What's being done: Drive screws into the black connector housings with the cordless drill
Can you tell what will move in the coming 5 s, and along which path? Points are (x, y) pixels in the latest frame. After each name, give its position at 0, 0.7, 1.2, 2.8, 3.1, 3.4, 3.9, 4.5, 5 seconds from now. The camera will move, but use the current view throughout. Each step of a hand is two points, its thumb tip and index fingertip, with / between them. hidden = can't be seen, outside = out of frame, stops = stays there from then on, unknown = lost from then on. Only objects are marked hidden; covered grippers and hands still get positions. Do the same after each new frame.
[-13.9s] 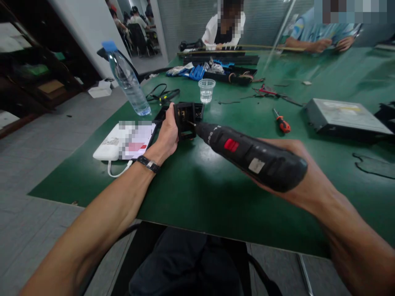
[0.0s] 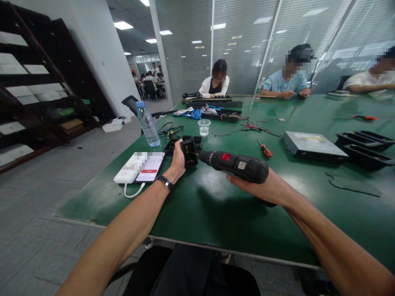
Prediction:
right hand: (229, 178)/(230, 180) (229, 180)/(234, 183) stops

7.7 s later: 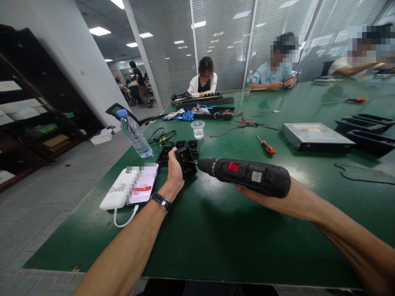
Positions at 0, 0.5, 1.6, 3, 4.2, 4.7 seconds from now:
right hand: (240, 192)/(244, 193) (241, 192)/(244, 192) (241, 192)/(245, 192) (241, 191)/(247, 194) (237, 193)/(224, 163) (236, 192)/(223, 164)

